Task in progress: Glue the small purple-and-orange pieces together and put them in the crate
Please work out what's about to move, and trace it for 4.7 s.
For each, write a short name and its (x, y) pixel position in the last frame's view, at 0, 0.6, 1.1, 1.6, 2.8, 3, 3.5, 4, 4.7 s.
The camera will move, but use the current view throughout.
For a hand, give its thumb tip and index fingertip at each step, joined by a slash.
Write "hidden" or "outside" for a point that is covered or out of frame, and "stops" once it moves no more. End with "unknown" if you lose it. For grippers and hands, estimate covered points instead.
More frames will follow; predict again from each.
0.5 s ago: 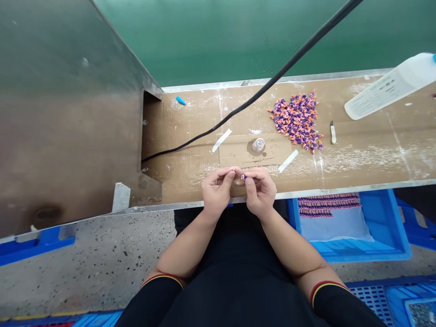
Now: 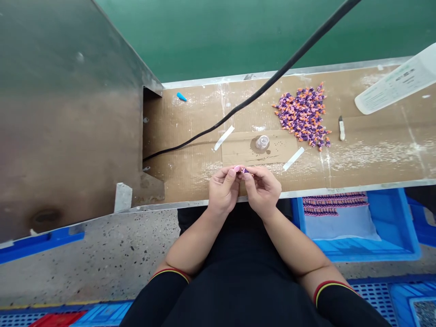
small purple-and-orange piece: (245, 171) (255, 173) (248, 175) (243, 172) (247, 171) (247, 171) (247, 171) (246, 172) (241, 175)
small pink piece: (237, 169) (240, 168) (241, 168) (239, 170) (246, 169) (246, 169) (246, 169) (245, 171) (239, 173)
left hand: (236, 170)/(237, 169) (237, 170)/(240, 168) (241, 171)/(241, 168) (238, 173)/(237, 171) (238, 181)/(246, 171) (237, 180)/(246, 172) (237, 179)/(245, 171) (238, 183)/(244, 171) (237, 175)/(237, 178)
right hand: (246, 174)/(242, 171) (254, 178)/(255, 173) (250, 179)/(248, 174) (246, 176)/(242, 172) (249, 174)/(245, 172) (249, 174)/(245, 171) (249, 174)/(244, 172) (249, 175)/(246, 172) (242, 179)/(241, 177)

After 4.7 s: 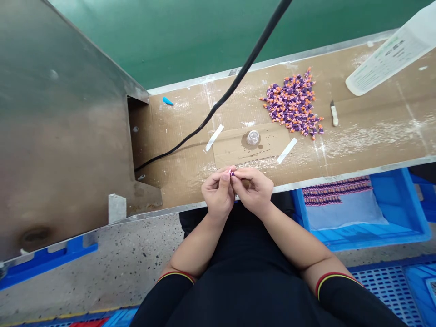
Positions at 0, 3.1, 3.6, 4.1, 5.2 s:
small purple-and-orange piece: hidden (314, 123) (286, 126) (261, 128) (259, 133)
small pink piece: hidden hidden hidden (186, 212) (220, 184)
right hand: (233, 177)/(231, 176) (316, 127)/(315, 128) (285, 126)/(286, 131) (262, 129)/(259, 131) (261, 133)/(259, 134)

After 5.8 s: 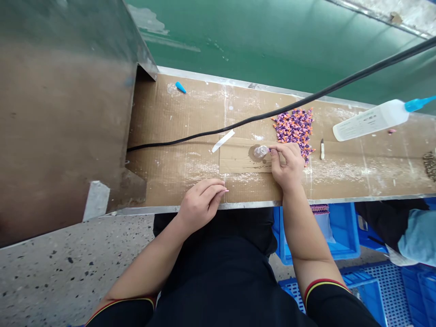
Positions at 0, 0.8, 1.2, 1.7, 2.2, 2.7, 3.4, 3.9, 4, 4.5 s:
small purple-and-orange piece: (270, 149) (270, 148) (270, 147) (275, 147) (271, 158) (292, 150) (248, 184) stops
small pink piece: (227, 190) (226, 190) (227, 191) (227, 190) (221, 186) (220, 174) (239, 174) stops
left hand: (221, 190)/(225, 191) (222, 190)/(225, 191) (221, 191)/(225, 191) (221, 190)/(225, 191) (216, 189)/(223, 188) (218, 175)/(220, 178) (242, 176)/(237, 176) (240, 175)/(239, 174) (242, 176)/(239, 174) (244, 176)/(238, 174)
right hand: (273, 150)/(267, 150) (274, 152)/(270, 151) (273, 150)/(268, 149) (279, 151)/(273, 148) (274, 157)/(271, 159) (292, 153)/(289, 152) (252, 186)/(250, 185) stops

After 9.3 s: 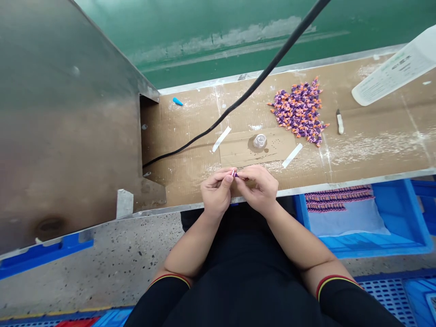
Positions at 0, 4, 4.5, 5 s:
small purple-and-orange piece: hidden (297, 139) (267, 134) (260, 135)
right hand: (236, 177)/(235, 179) (298, 142)/(296, 141) (268, 135)/(266, 134) (264, 135)/(258, 133)

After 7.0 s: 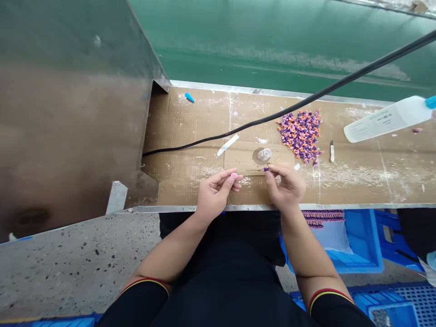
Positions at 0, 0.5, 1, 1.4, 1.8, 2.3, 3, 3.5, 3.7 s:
small purple-and-orange piece: (266, 169) (245, 179) (250, 179) (247, 176) (245, 176) (246, 177) (250, 175) (251, 175) (247, 177)
small pink piece: (234, 175) (240, 176) (243, 176) (242, 173) (243, 173) (245, 175) (249, 174) (250, 173) (246, 175)
left hand: (237, 176)/(238, 169) (240, 177)/(243, 170) (245, 177)/(241, 175) (241, 175)/(239, 173) (243, 176)/(243, 174) (243, 177)/(245, 175) (240, 185)/(246, 175) (240, 182)/(246, 174) (242, 179)/(242, 177)
right hand: (268, 172)/(266, 170) (246, 182)/(246, 178) (251, 182)/(251, 181) (247, 179)/(247, 177) (247, 179)/(246, 176) (247, 179)/(247, 178) (250, 179)/(250, 176) (251, 179)/(252, 177) (247, 180)/(249, 180)

